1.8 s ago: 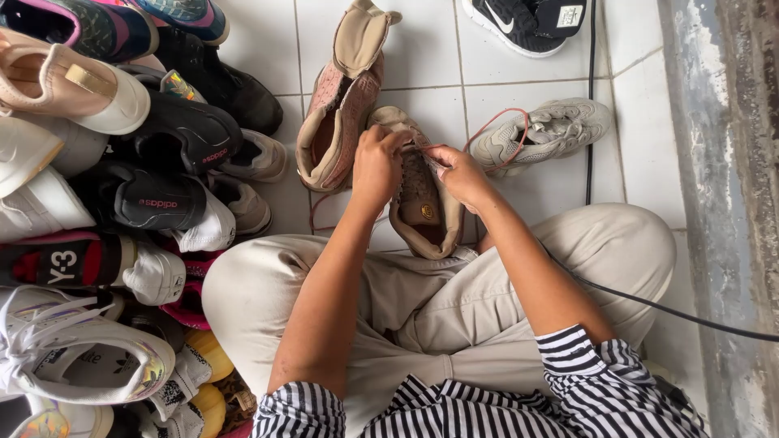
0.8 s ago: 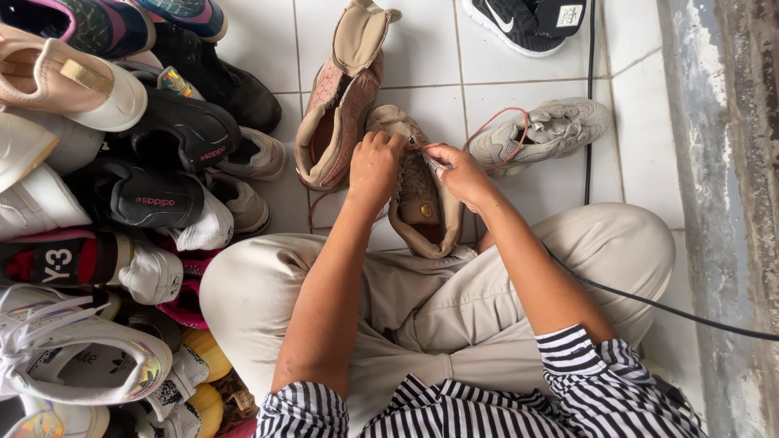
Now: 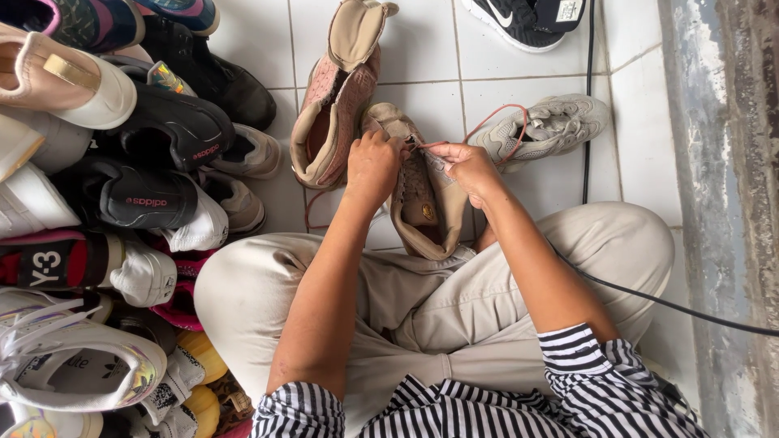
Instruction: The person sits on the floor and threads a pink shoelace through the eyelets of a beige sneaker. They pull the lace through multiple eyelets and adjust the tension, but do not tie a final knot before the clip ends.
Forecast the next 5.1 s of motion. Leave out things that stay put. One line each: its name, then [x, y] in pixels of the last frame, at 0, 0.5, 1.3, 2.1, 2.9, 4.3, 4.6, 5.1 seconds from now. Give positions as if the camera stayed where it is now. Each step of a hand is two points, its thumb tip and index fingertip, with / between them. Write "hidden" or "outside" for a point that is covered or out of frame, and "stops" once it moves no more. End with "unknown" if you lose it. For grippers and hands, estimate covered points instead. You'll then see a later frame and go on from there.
left hand: [406, 155]/[398, 153] [397, 144]/[399, 140] [402, 150]/[397, 149] [412, 154]/[407, 128] [414, 154]/[402, 136] [401, 145]/[395, 149] [401, 145]/[394, 149] [410, 154]/[404, 152]

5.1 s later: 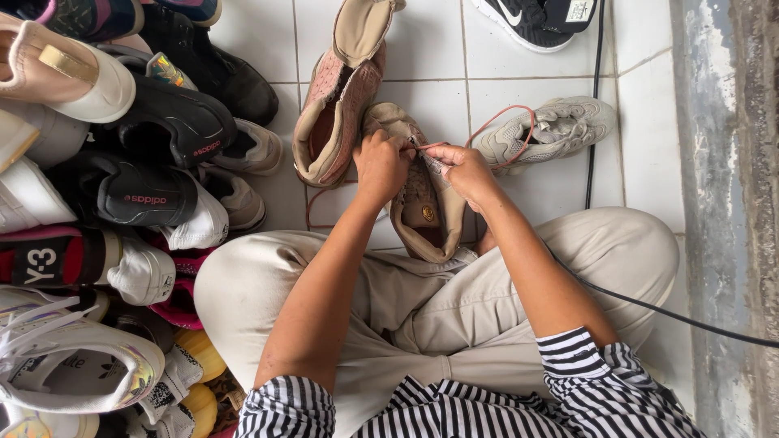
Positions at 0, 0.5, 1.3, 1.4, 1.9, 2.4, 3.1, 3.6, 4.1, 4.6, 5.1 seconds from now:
beige and pink sneaker: [419, 185] [427, 190] [426, 189] [425, 190] [423, 172] [422, 206] stops
pink shoelace: [471, 139] [471, 140] [473, 138] [472, 139] [416, 153] [456, 232] [422, 198] [417, 197] [430, 207] [434, 272] [385, 225]
left hand: [413, 154]/[407, 151] [425, 183]/[408, 160] [422, 164]/[412, 161] [418, 160]/[412, 162] [435, 201]/[435, 197] [559, 397]/[546, 391] [419, 212]/[413, 197] [433, 259]/[434, 255] [447, 272]/[451, 275] [384, 175]/[398, 179] [180, 171]/[196, 160]
right hand: [438, 168]/[422, 146] [440, 170]/[422, 148] [435, 167]/[419, 146] [435, 168]/[419, 146] [436, 170]/[416, 152] [439, 210]/[425, 204] [408, 419]/[414, 418] [448, 170]/[448, 156] [484, 126]/[490, 119] [393, 226]/[393, 228] [412, 237]/[410, 242]

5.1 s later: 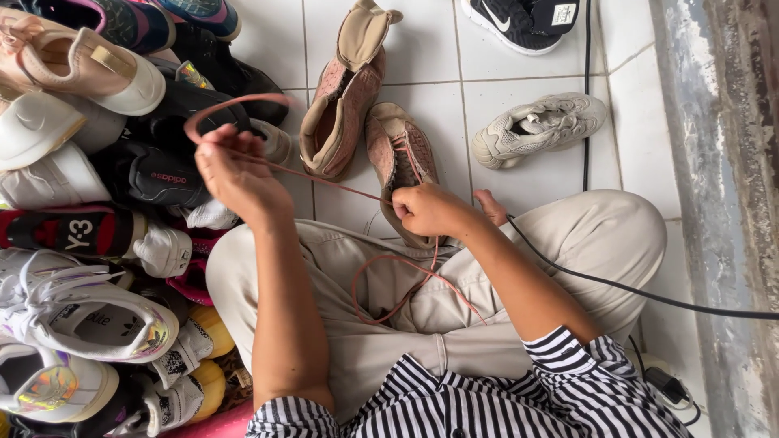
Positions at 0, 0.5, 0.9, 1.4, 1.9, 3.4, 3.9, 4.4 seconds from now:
beige and pink sneaker: [404, 170] [404, 170] [404, 170] [404, 170] [411, 174] [405, 178] [403, 182] [404, 186]
pink shoelace: [383, 201] [428, 206] [434, 220] [427, 149] [432, 224] [440, 242] stops
left hand: [204, 146]/[217, 138] [390, 159]/[390, 138] [414, 199]/[410, 136] [372, 163]/[362, 161] [402, 168]/[379, 162] [388, 170]/[389, 161] stops
right hand: [410, 215]/[408, 219] [453, 126]/[451, 117] [424, 140]/[422, 140] [506, 99]/[492, 99] [613, 60]/[640, 30] [398, 141]/[395, 151] [395, 161]/[388, 152] [393, 162]/[397, 163]

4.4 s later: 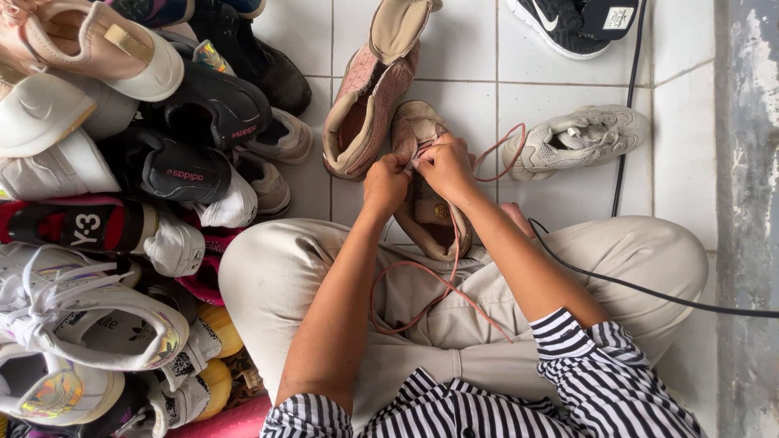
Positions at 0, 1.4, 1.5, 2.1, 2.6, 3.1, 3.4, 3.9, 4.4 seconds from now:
pink shoelace: [456, 249] [430, 273] [440, 297] [458, 282] [451, 276] [451, 274] [450, 272] [448, 238] [462, 158]
left hand: [410, 169]/[409, 160] [430, 273]/[441, 272] [444, 308]/[463, 307] [457, 282]/[478, 283] [422, 204]/[416, 199] [408, 204]/[408, 203] [408, 203]/[409, 198] [454, 210]/[463, 219] [421, 203]/[441, 206]
right hand: [415, 163]/[419, 164] [457, 192]/[461, 209] [469, 179]/[474, 193] [450, 190]/[462, 196] [453, 193]/[468, 199] [450, 219]/[473, 225] [448, 232]/[472, 245] [468, 154]/[466, 157] [497, 138]/[494, 144]

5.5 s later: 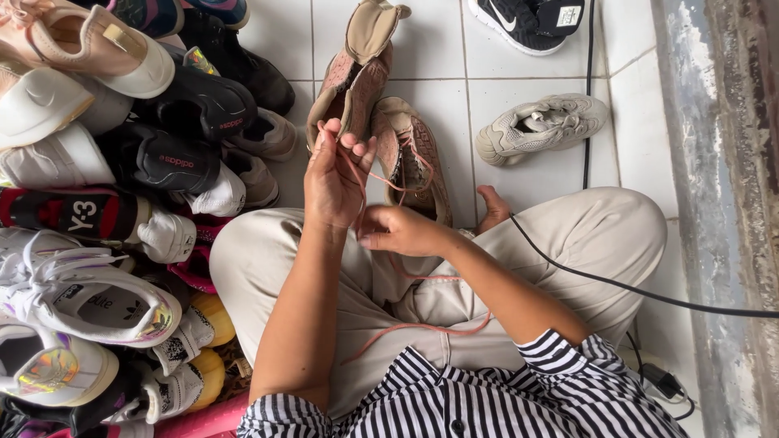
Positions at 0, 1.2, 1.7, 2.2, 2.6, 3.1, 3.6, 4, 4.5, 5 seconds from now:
pink shoelace: [387, 185] [461, 190] [429, 132] [398, 210] [396, 226] stops
left hand: [324, 134]/[338, 122] [380, 155]/[378, 155] [399, 150]/[393, 120] [393, 137]/[399, 113] [396, 169]/[392, 163] stops
right hand: [359, 240]/[355, 233] [495, 102]/[512, 80] [474, 102]/[464, 88] [419, 131]/[417, 125] [422, 139]/[411, 137] [414, 142]/[407, 147] [406, 144]/[402, 147] [405, 148]/[406, 149] [406, 148]/[405, 148] [397, 159]/[395, 156]

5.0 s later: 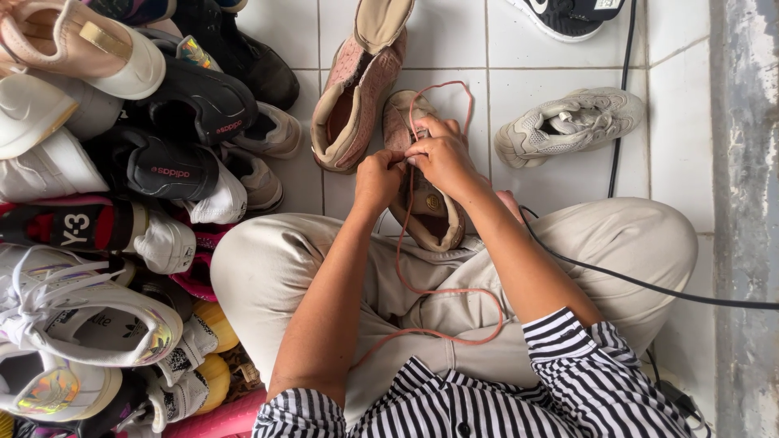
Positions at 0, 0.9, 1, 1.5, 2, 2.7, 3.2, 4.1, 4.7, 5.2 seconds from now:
pink shoelace: [404, 231] [405, 242] [404, 244] [402, 253] [400, 255] [406, 276] [405, 308] [461, 261] [452, 247] [402, 125]
left hand: [403, 165]/[406, 159] [410, 173]/[402, 160] [407, 173]/[402, 163] [406, 161]/[401, 163] [357, 147]/[376, 164] [423, 255]/[432, 247] [416, 285]/[427, 279] [375, 188]/[367, 162] [390, 157]/[390, 150] [353, 166]/[337, 124]
right hand: [408, 158]/[406, 155] [421, 164]/[415, 160] [421, 165]/[414, 161] [422, 163]/[418, 150] [382, 230]/[387, 231] [415, 386]/[384, 380] [422, 214]/[431, 221] [433, 183]/[437, 194] [432, 202]/[440, 214] [484, 134]/[469, 142]

